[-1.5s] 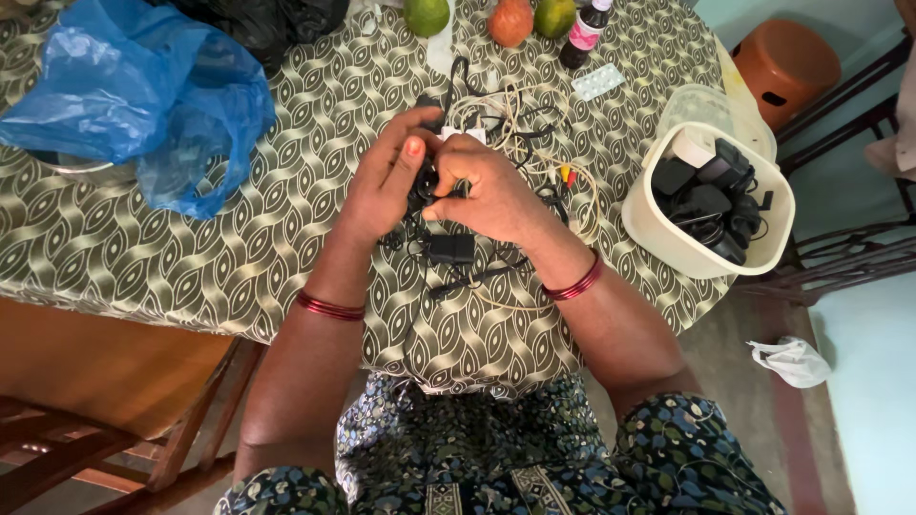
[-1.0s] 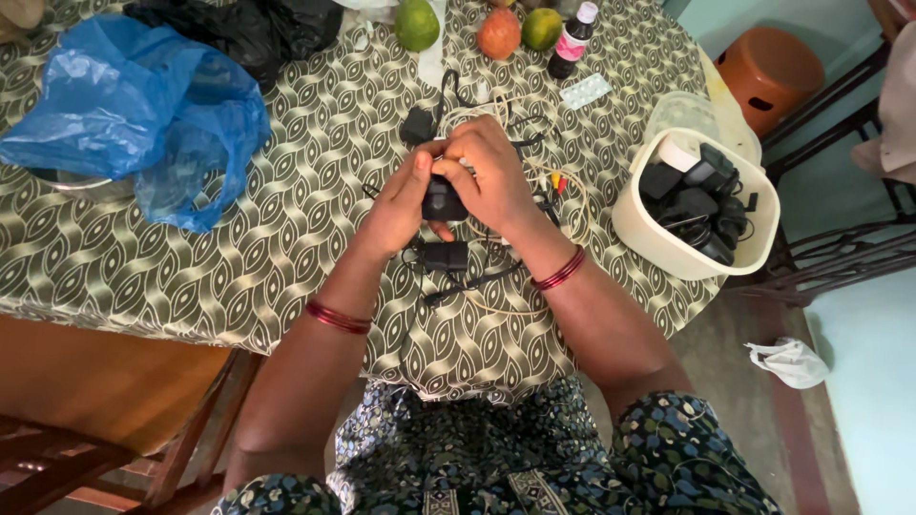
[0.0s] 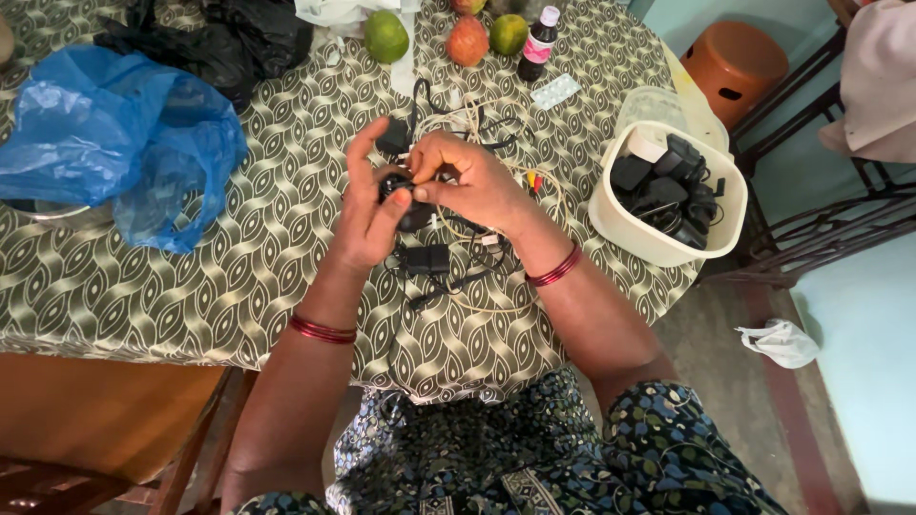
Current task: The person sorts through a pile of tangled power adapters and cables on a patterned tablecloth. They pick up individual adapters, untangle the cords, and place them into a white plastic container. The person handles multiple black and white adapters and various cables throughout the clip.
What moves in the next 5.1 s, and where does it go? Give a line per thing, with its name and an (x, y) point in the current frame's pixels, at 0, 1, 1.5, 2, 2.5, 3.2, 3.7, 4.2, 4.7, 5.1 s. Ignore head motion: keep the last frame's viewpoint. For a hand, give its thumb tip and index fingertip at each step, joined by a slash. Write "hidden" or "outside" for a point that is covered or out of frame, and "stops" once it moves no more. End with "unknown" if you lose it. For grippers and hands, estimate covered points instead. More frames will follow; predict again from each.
large black power adapter: (406, 202) (429, 152) (626, 166) (624, 171) stops
slim black charger with thin cord: (426, 260) (426, 260) (426, 260) (426, 260) (426, 260) (462, 151) (439, 189) (330, 147) (428, 202) (424, 183)
left hand: (403, 190)/(376, 124) (367, 173)/(351, 119) (409, 175)/(405, 139) (401, 171)/(404, 147) (397, 168)/(404, 173) (389, 166)/(387, 159) (433, 225)/(425, 181) (355, 149)/(330, 124) (433, 218)/(437, 186) (405, 187)/(419, 166)
right hand: (416, 196)/(426, 183) (412, 187)/(431, 133) (606, 167)/(642, 164) (550, 136)/(563, 135) (429, 230)/(437, 214) (458, 169)/(462, 143) (461, 174)/(449, 149) (422, 241)/(409, 233) (482, 166)/(472, 163) (467, 163)/(461, 160)

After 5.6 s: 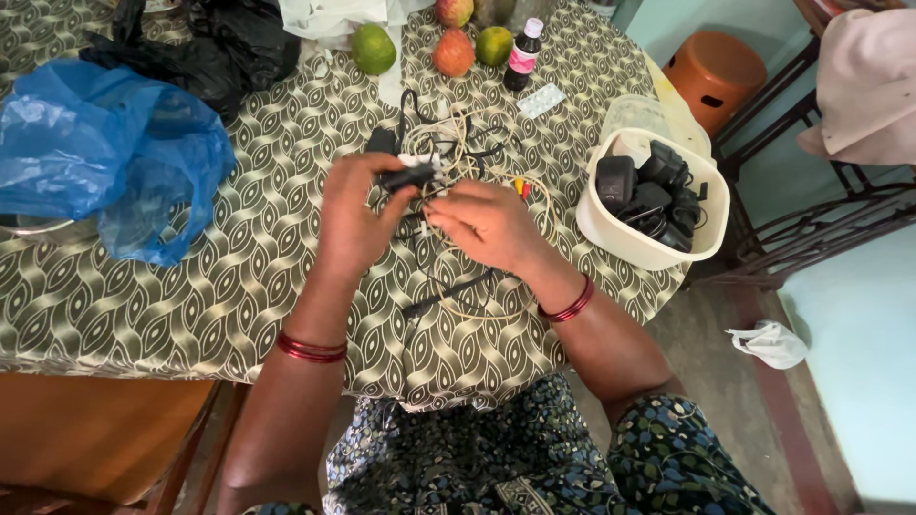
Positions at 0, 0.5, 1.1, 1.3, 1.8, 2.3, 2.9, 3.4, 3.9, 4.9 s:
slim black charger with thin cord: (406, 177) (432, 215) (409, 184) (442, 218) (364, 156) (435, 209) (434, 212) (370, 161) (437, 214) (423, 190)
left hand: (409, 190)/(391, 164) (422, 212)/(429, 192) (414, 197)/(403, 165) (434, 227)/(437, 191) (367, 159)/(340, 134) (431, 217)/(439, 181) (422, 211)/(432, 184) (388, 173)/(360, 147) (427, 227)/(430, 189) (416, 204)/(408, 171)
right hand: (435, 220)/(432, 208) (458, 191)/(462, 179) (423, 244)/(433, 239) (468, 186)/(468, 180) (415, 247)/(398, 231) (458, 191)/(458, 183) (465, 181)/(463, 175) (423, 261)/(404, 254) (478, 179)/(472, 200) (452, 209)/(442, 199)

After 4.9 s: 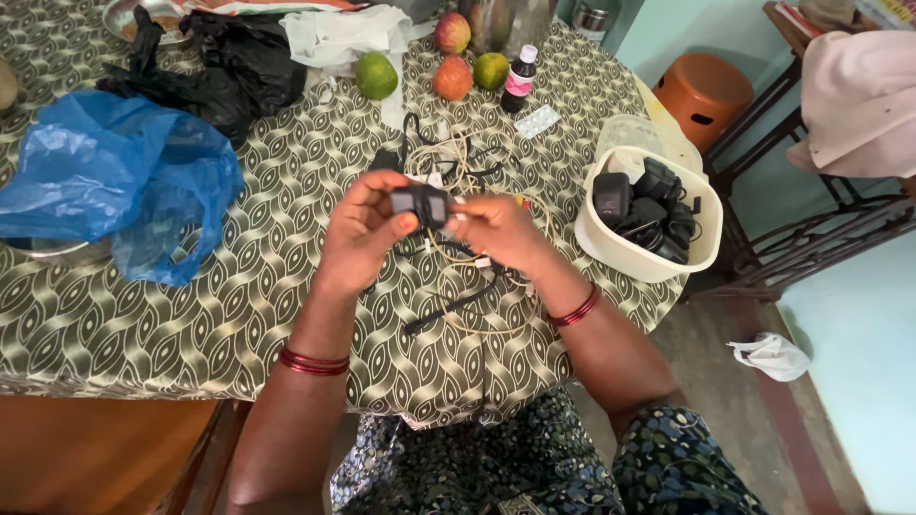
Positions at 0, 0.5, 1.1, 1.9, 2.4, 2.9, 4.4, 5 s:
slim black charger with thin cord: (421, 205) (423, 214) (364, 167) (420, 202) (417, 206) (433, 246) (407, 253) (407, 242)
left hand: (414, 219)/(405, 187) (425, 226)/(418, 196) (367, 183)/(339, 160) (410, 212)/(405, 182) (417, 210)/(403, 176) (421, 227)/(441, 220) (403, 201)/(436, 247) (390, 190)/(434, 224)
right hand: (449, 223)/(439, 213) (460, 211)/(455, 202) (417, 263)/(406, 256) (449, 224)/(429, 206) (432, 250)/(430, 235) (452, 217)/(453, 206) (457, 234)/(441, 223) (437, 258)/(441, 243)

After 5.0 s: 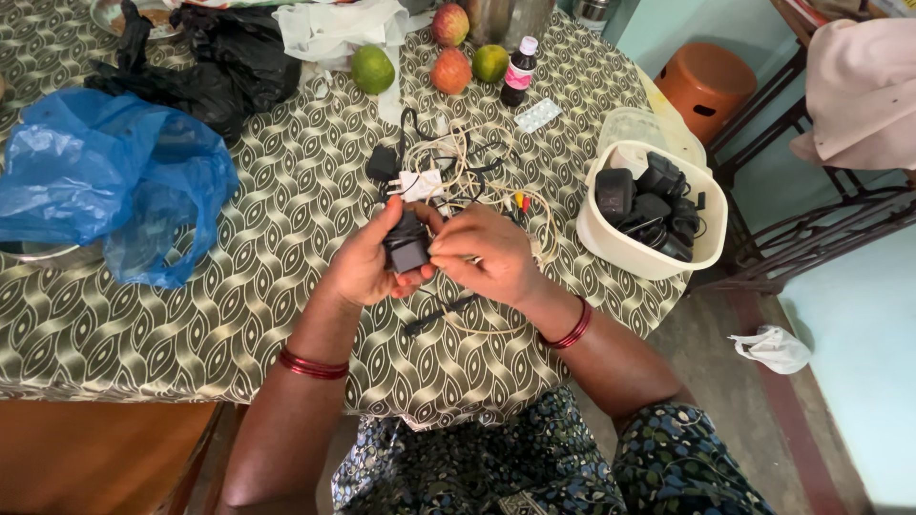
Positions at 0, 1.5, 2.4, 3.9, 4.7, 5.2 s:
slim black charger with thin cord: (406, 245) (423, 227) (416, 220) (422, 212) (416, 218) (418, 221)
left hand: (389, 193)/(434, 226) (418, 212)/(416, 202) (408, 217)/(411, 196) (419, 217)/(414, 197) (429, 239)/(421, 203) (430, 241)/(426, 203)
right hand: (437, 261)/(441, 246) (452, 225)/(447, 210) (434, 240)/(438, 219) (444, 233)/(440, 218) stops

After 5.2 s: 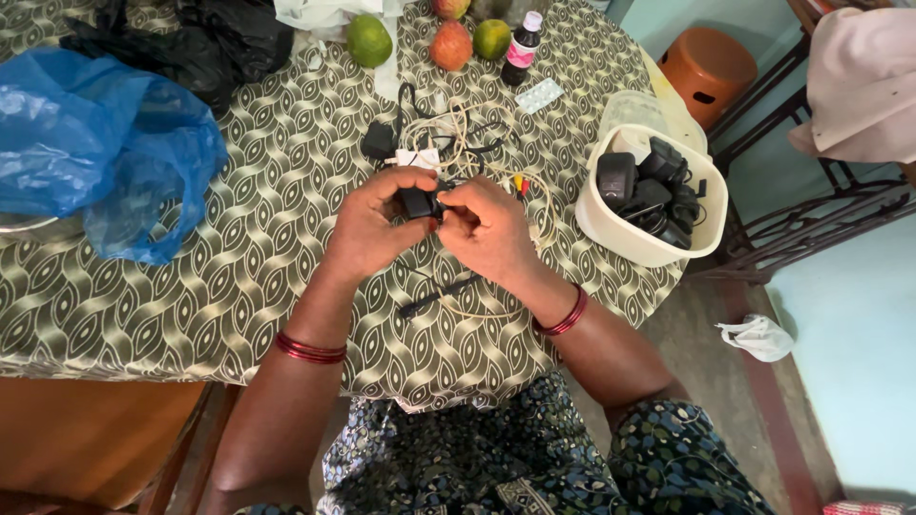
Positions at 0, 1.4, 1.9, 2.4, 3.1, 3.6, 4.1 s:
slim black charger with thin cord: (419, 202) (410, 220) (414, 218) (414, 218) (417, 219) (422, 199) (428, 191)
left hand: (431, 223)/(428, 183) (408, 220)/(420, 200) (407, 213)/(408, 194) (412, 223)/(419, 202) (414, 229)/(420, 202) (419, 220)/(416, 200) (422, 215)/(417, 207)
right hand: (450, 213)/(448, 198) (440, 233)/(424, 220) (434, 221)/(427, 206) (437, 225)/(434, 216) (440, 228)/(439, 216) (435, 225)/(441, 213) (437, 215)/(440, 202)

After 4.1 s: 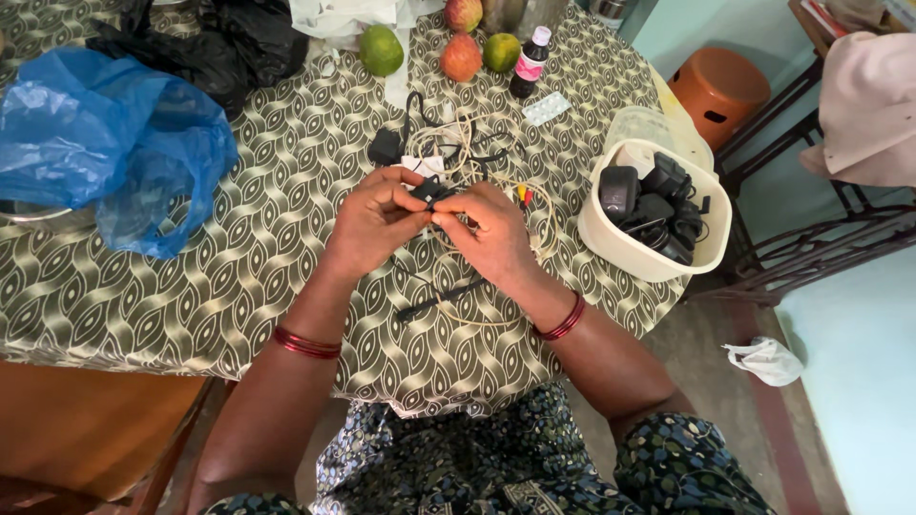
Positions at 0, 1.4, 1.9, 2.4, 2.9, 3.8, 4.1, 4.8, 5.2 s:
slim black charger with thin cord: (431, 193) (667, 177) stops
white plug adapter: (422, 167) (422, 167) (422, 167) (422, 167) (427, 170) (432, 166) (435, 168) (435, 168) (456, 161)
tangle of beige cables: (474, 173) (474, 173) (474, 173) (477, 216) (498, 205) (490, 201) (492, 205) (486, 204) (503, 203)
thick black cable: (454, 292) (454, 292) (454, 292) (454, 292) (469, 275) (391, 187) (373, 172) (414, 182) (416, 246)
left hand: (426, 217)/(421, 209) (436, 200)/(424, 186) (424, 187)/(414, 179) (413, 201)/(400, 187) (416, 226)/(388, 159) (330, 157)/(320, 152) (285, 156)/(275, 151) (374, 171)/(343, 158) (400, 232)/(367, 220)
right hand: (440, 217)/(443, 204) (649, 176)/(669, 163) (600, 161)/(603, 153) (482, 172)/(479, 152) (543, 133)/(544, 115) (523, 148)/(517, 142) (518, 146)/(527, 119) (475, 206)/(478, 189) (485, 183)/(488, 170)

